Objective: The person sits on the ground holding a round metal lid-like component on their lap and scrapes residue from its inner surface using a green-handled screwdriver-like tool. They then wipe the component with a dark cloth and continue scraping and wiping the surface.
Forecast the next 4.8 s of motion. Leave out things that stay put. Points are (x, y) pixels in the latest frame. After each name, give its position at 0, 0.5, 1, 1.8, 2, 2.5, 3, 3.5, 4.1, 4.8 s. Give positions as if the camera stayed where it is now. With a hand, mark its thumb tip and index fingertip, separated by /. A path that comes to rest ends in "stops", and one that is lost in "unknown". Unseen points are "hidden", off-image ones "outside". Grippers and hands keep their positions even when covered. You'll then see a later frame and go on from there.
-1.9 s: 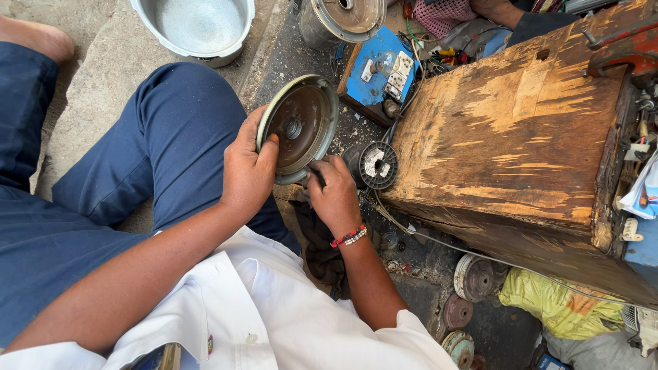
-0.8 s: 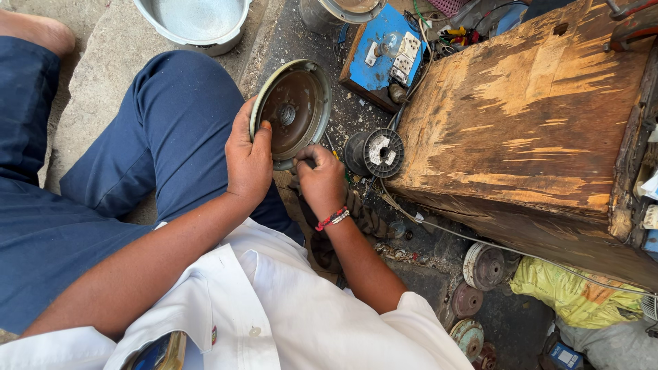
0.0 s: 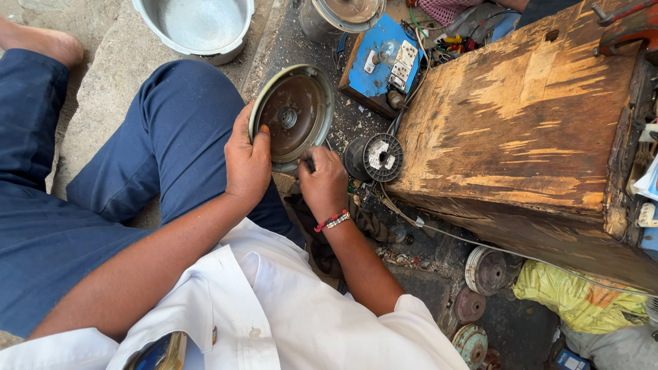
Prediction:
round metal lid-like cover: (292, 117) (289, 112) (287, 102) (294, 103) (301, 116) (274, 95) (294, 111) (289, 111) (284, 114) (284, 120)
dark cloth rag: (317, 238) (318, 236) (309, 216) (320, 213) (333, 216) (334, 217) (331, 223) stops
left hand: (263, 129)/(257, 102) (261, 128)/(255, 100) (256, 121)/(247, 92) (267, 121)/(260, 100) (260, 102)/(267, 106) (244, 91)/(245, 75) (270, 108)/(268, 94) (264, 106)/(264, 94) (258, 106)/(261, 98) (260, 110)/(264, 108)
right hand: (300, 160)/(306, 158) (308, 150)/(308, 144) (301, 155)/(311, 147) (331, 136)/(325, 127) (344, 134)/(338, 126) (348, 155)/(346, 134) (344, 157)/(339, 146) (335, 143)/(327, 134) (322, 164)/(322, 143) (326, 153)/(318, 151)

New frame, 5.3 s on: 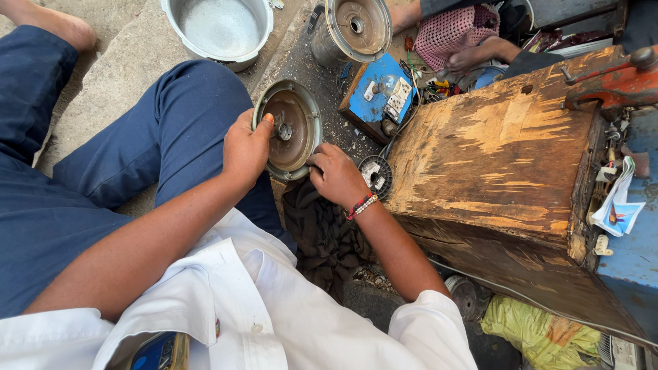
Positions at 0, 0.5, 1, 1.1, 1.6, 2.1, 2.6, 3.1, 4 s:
round metal lid-like cover: (287, 129) (293, 122) (290, 115) (292, 117) (294, 124) (296, 122) (283, 105) (310, 109) (316, 118)
dark cloth rag: (321, 236) (319, 234) (309, 230) (309, 231) (314, 233) (308, 235) (317, 222) (322, 229) (333, 231)
left hand: (269, 116)/(268, 114) (277, 115)/(270, 101) (267, 111)/(262, 96) (273, 113)/(266, 93) (275, 120)/(267, 102) (276, 118)/(268, 101) (245, 99)/(247, 85) (258, 99)/(268, 90) (274, 120)/(275, 104)
right hand: (314, 171)/(311, 164) (313, 158)/(314, 153) (296, 166)/(301, 165) (293, 166)/(298, 164) (315, 151)/(318, 141) (301, 161)/(306, 149) (344, 166)/(355, 156) (366, 177)/(374, 171) (360, 197)/(366, 189)

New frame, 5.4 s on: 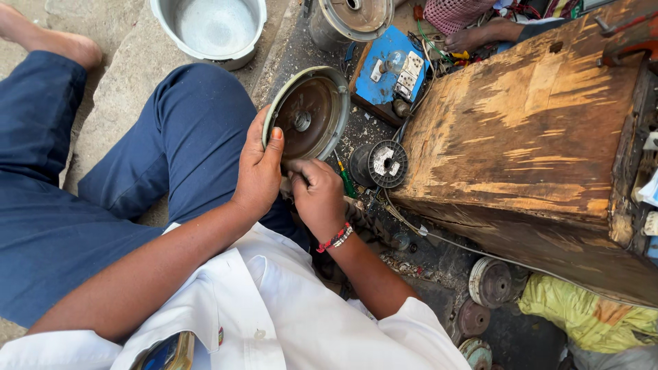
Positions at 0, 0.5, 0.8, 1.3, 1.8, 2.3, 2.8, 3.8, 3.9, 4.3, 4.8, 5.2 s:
dark cloth rag: (323, 257) (326, 263) (325, 254) (328, 265) (331, 233) (333, 230) (332, 233) (328, 258) (328, 260) (329, 247) (326, 257) (332, 231)
left hand: (277, 131)/(274, 108) (274, 128)/(275, 107) (274, 126)/(275, 104) (270, 126)/(271, 104) (274, 99)/(283, 91) (289, 102)/(291, 90) (290, 105)/(290, 93) (283, 116)/(278, 100) (279, 113)/(274, 98) (283, 114)/(281, 100) (278, 115)/(274, 100) (260, 107)/(275, 93)
right hand: (295, 172)/(289, 165) (294, 180)/(282, 171) (307, 176)/(297, 171) (286, 178)/(284, 161) (328, 174)/(321, 169) (340, 172)/(338, 162) (330, 178)/(320, 166) (295, 164)/(297, 156) (293, 164)/(295, 157) (311, 174)/(303, 168) (301, 172)/(297, 168) (340, 171)/(345, 155)

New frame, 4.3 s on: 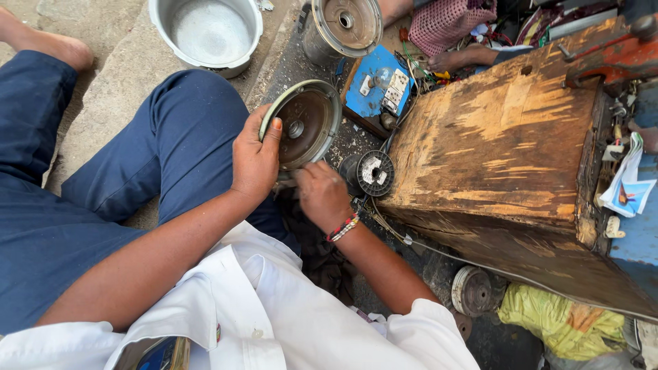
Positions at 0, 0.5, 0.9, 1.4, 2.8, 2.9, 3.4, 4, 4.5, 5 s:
round metal lid-like cover: (300, 125) (300, 124) (302, 122) (303, 125) (300, 145) (297, 143) (294, 144) (296, 153) stops
dark cloth rag: (319, 252) (315, 261) (321, 236) (323, 231) (315, 260) (313, 254) (316, 249) (323, 248) (319, 251) (316, 257)
left hand: (278, 121)/(275, 108) (273, 122)/(269, 108) (255, 114)/(269, 101) (255, 114)/(273, 109) (263, 136)/(272, 123) (262, 133)/(269, 121) (266, 132)/(270, 121) (278, 134)/(276, 120) (280, 135)/(279, 123) (282, 137)/(280, 124)
right hand: (302, 181)/(295, 174) (292, 178)/(288, 174) (330, 178)/(335, 163) (339, 163)/(342, 152) (279, 171)/(272, 155) (287, 174)/(278, 161) (306, 164)/(304, 149) (309, 155)/(307, 145) (277, 165)/(277, 162) (285, 150)/(289, 146)

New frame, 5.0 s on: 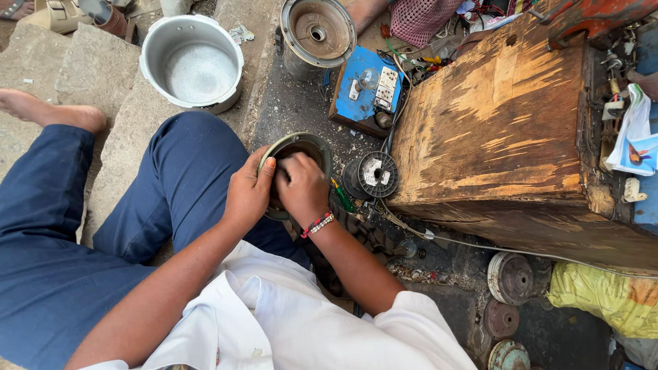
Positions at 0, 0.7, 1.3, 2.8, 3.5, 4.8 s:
round metal lid-like cover: (294, 170) (284, 172) (288, 172) (273, 147) (319, 152) (304, 161)
dark cloth rag: (327, 269) (334, 269) (328, 258) (340, 247) stops
left hand: (273, 159)/(271, 146) (255, 154)/(255, 144) (268, 157)/(266, 144) (234, 129)/(237, 120) (303, 216)/(314, 175) (289, 170)/(295, 157)
right hand: (279, 170)/(282, 165) (282, 198)/(285, 191) (299, 149)/(302, 141) (343, 184)/(338, 176) (359, 155)/(354, 159) (342, 150)/(344, 134)

